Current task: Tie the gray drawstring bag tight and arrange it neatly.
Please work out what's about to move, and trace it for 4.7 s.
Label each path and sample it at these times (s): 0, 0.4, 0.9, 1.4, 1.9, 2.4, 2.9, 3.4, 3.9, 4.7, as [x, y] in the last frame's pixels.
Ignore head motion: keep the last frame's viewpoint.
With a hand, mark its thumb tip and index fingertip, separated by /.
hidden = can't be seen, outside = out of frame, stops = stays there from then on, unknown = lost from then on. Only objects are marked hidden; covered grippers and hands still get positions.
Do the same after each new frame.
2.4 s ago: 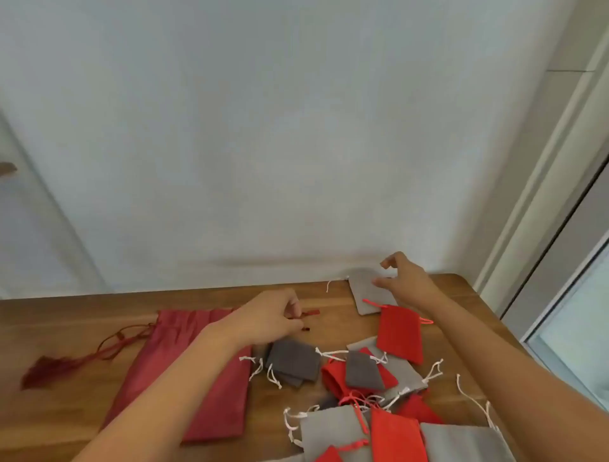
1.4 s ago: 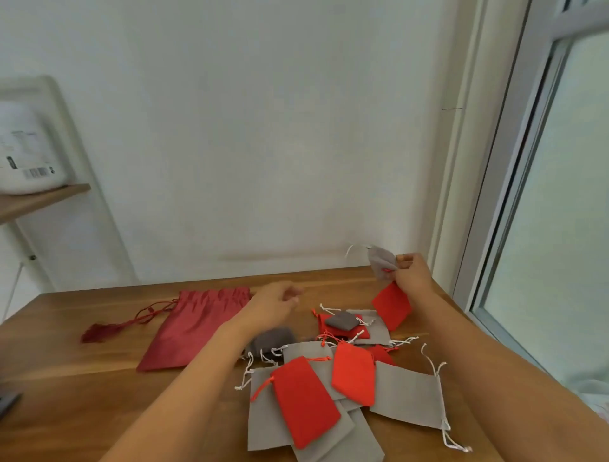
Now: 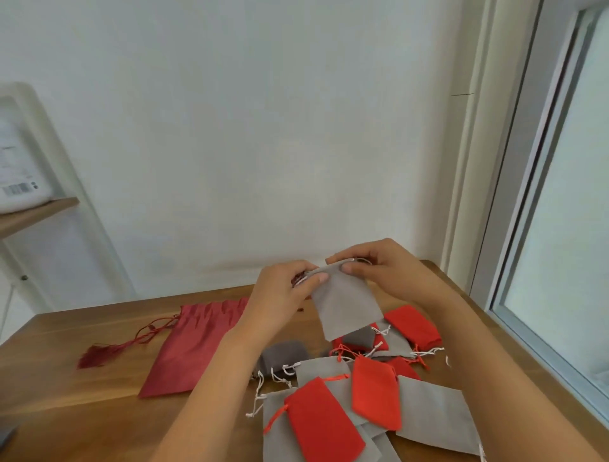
light gray drawstring bag: [344, 300] [338, 291] [320, 270] [319, 295] [344, 303] [342, 320] [350, 331] [318, 300] [303, 315] [313, 302]
left hand: [324, 273]/[328, 277] [296, 259]/[298, 282] [280, 247]/[279, 248] [276, 247]/[267, 259] [304, 273]/[312, 265] [333, 293]/[344, 299] [346, 296]/[339, 322] [303, 268]/[311, 284] [294, 278]/[300, 288] [305, 277]/[297, 269]
right hand: [342, 265]/[329, 261] [351, 264]/[335, 257] [363, 229]/[366, 245] [361, 226]/[376, 252] [364, 234]/[378, 256] [353, 252]/[361, 270] [319, 265]/[317, 281] [303, 274]/[293, 273] [325, 254]/[319, 256] [305, 282]/[300, 278]

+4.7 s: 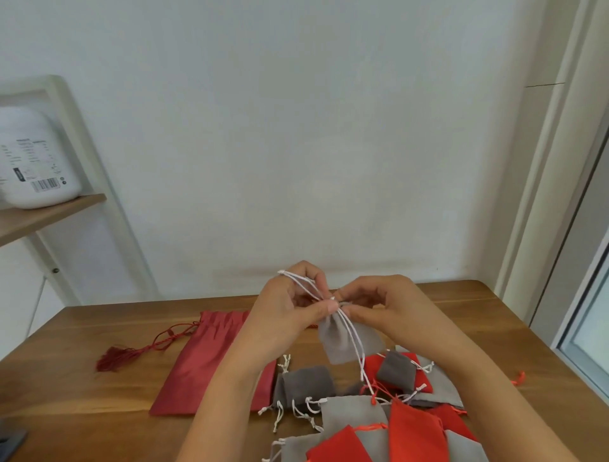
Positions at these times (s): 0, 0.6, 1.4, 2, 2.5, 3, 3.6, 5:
light gray drawstring bag: [347, 336] [359, 341] [362, 354] [362, 339] [357, 350] [350, 331] [325, 340] [357, 404]
left hand: [338, 303]/[329, 294] [328, 289]/[336, 288] [344, 294]/[349, 296] [346, 302]/[351, 302] [335, 302]/[336, 302] [322, 292]/[317, 302] [328, 289]/[330, 296] [360, 324]/[364, 341]
right hand: [337, 309]/[331, 303] [341, 297]/[339, 302] [354, 296]/[347, 283] [374, 276]/[355, 243] [360, 300]/[345, 310] [357, 291]/[340, 295] [344, 312]/[332, 312] [351, 287]/[332, 297]

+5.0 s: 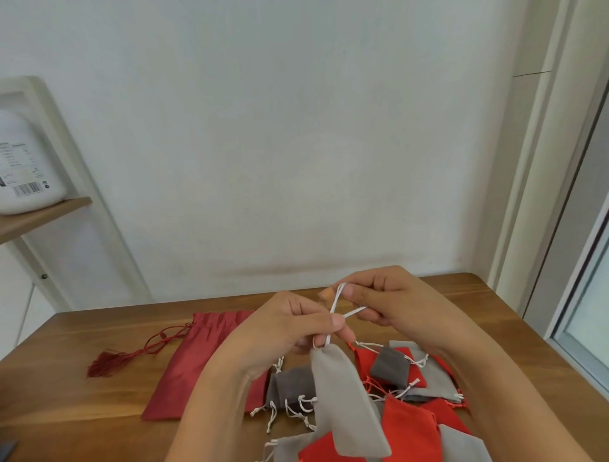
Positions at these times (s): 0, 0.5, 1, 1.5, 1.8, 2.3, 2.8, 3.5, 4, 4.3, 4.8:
light gray drawstring bag: [346, 402] [349, 321] [347, 301] [364, 294] [366, 336] [353, 335] [345, 335] [327, 322] [356, 326] [370, 321] [354, 338]
left hand: [348, 321]/[352, 338] [320, 298]/[334, 299] [339, 305]/[336, 296] [342, 308]/[330, 299] [331, 302]/[330, 300] [334, 288]/[342, 273] [338, 288]/[334, 275] [326, 278]/[325, 281] [341, 273]/[339, 283] [339, 275]/[336, 285] [326, 271]/[324, 293]
right hand: [339, 284]/[320, 295] [343, 293]/[334, 278] [339, 325]/[376, 309] [335, 300]/[340, 286] [331, 308]/[348, 298] [337, 289]/[355, 278] [344, 294]/[359, 286] [345, 276]/[358, 271] [358, 272]/[365, 269] [357, 267]/[375, 256] [342, 276]/[349, 278]

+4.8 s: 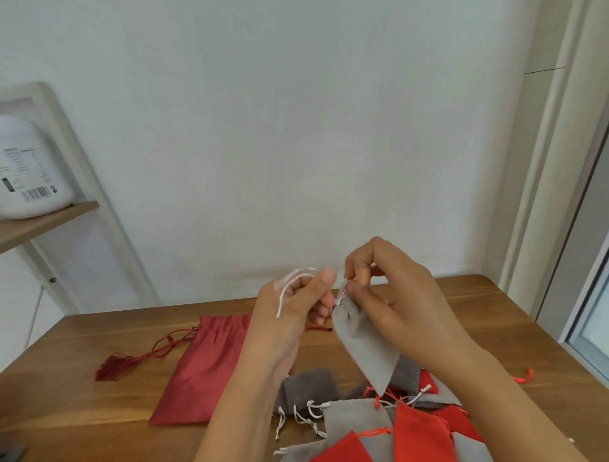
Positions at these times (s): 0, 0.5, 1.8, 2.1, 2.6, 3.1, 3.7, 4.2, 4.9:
light gray drawstring bag: [365, 345] [359, 363] [347, 252] [356, 255] [373, 332] [374, 334] [369, 341] [343, 346] [341, 358]
left hand: [336, 276]/[334, 298] [332, 299]/[337, 321] [335, 298]/[337, 284] [341, 297]/[345, 288] [349, 294]/[350, 279] [351, 290]/[350, 274] [339, 292]/[341, 281] [333, 281]/[331, 281] [344, 289]/[340, 289]
right hand: [352, 281]/[360, 283] [338, 296]/[348, 300] [345, 313]/[358, 307] [342, 292]/[336, 268] [344, 290]/[364, 281] [341, 293]/[373, 282] [339, 278]/[366, 277] [341, 287]/[361, 268] [348, 299]/[378, 278]

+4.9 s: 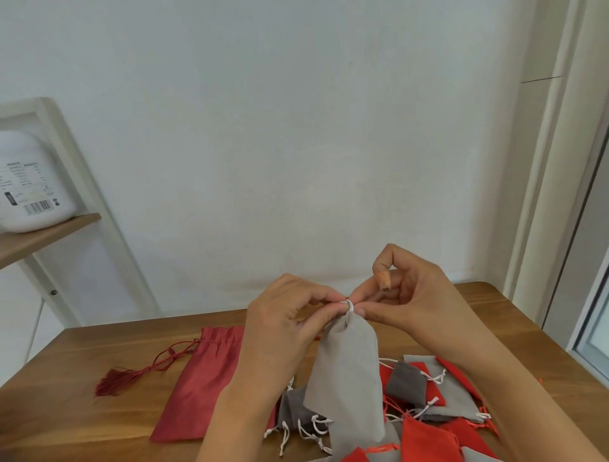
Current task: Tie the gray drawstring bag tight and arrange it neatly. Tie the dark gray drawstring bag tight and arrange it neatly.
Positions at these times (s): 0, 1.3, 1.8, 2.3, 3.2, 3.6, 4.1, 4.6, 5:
light gray drawstring bag: [346, 371] [365, 357] [331, 328] [355, 322] [323, 332] [319, 338] stops
dark gray drawstring bag: [298, 405] [298, 405] [298, 405] [298, 405] [298, 405] [298, 405] [313, 423] [339, 402] [338, 397]
dark gray drawstring bag: [284, 411] [284, 411] [284, 411] [284, 411] [284, 411] [284, 411] [288, 415] [296, 422] [290, 431]
left hand: [348, 301]/[343, 300] [331, 291]/[328, 299] [323, 299]/[319, 308] [343, 299]/[340, 309] [275, 345]/[275, 343] [316, 410]/[283, 414] [300, 387]/[289, 391] [329, 355]/[325, 349] [321, 350]/[318, 354]
right hand: [352, 311]/[382, 289] [350, 309]/[381, 298] [348, 298]/[345, 301] [340, 336]/[342, 308] [337, 330]/[339, 317] [330, 332]/[338, 326] [342, 371]/[340, 356] [335, 374]/[330, 323] [338, 370]/[336, 342]

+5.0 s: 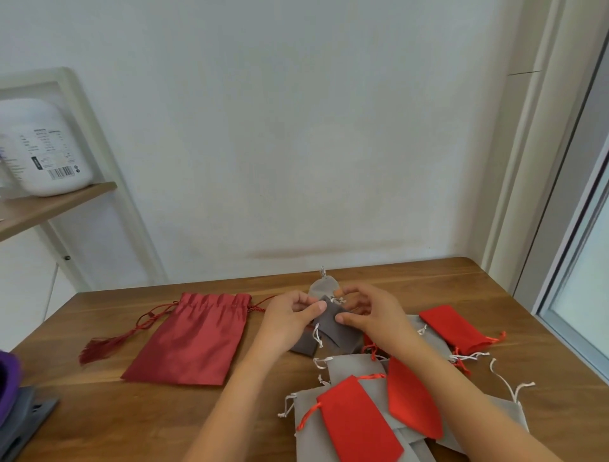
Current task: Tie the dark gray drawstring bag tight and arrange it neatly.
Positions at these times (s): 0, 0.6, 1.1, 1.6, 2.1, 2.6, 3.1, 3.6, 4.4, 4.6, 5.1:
dark gray drawstring bag: [340, 327] [341, 309] [351, 328] [335, 306] [331, 305] [343, 325] [355, 339] [343, 353] [359, 340] [359, 332] [351, 303]
dark gray drawstring bag: [305, 341] [277, 326] [277, 326] [277, 326] [277, 326] [277, 326] [277, 326] [277, 326] [277, 326] [277, 326] hidden
left hand: [322, 303]/[320, 307] [304, 289]/[297, 281] [348, 306]/[341, 329] [305, 284]/[302, 305] [301, 288]/[301, 304] [316, 286]/[320, 302] [336, 300]/[339, 303] [338, 305]/[349, 318] [342, 302]/[344, 331] [341, 303]/[348, 321] [339, 313]/[337, 307]
right hand: [336, 320]/[335, 296] [353, 306]/[345, 274] [366, 310]/[343, 300] [381, 289]/[373, 308] [376, 288]/[364, 294] [366, 289]/[366, 301] [368, 296]/[354, 296] [350, 305]/[350, 310] [344, 310]/[340, 306] [343, 310]/[342, 305] [337, 322]/[343, 299]

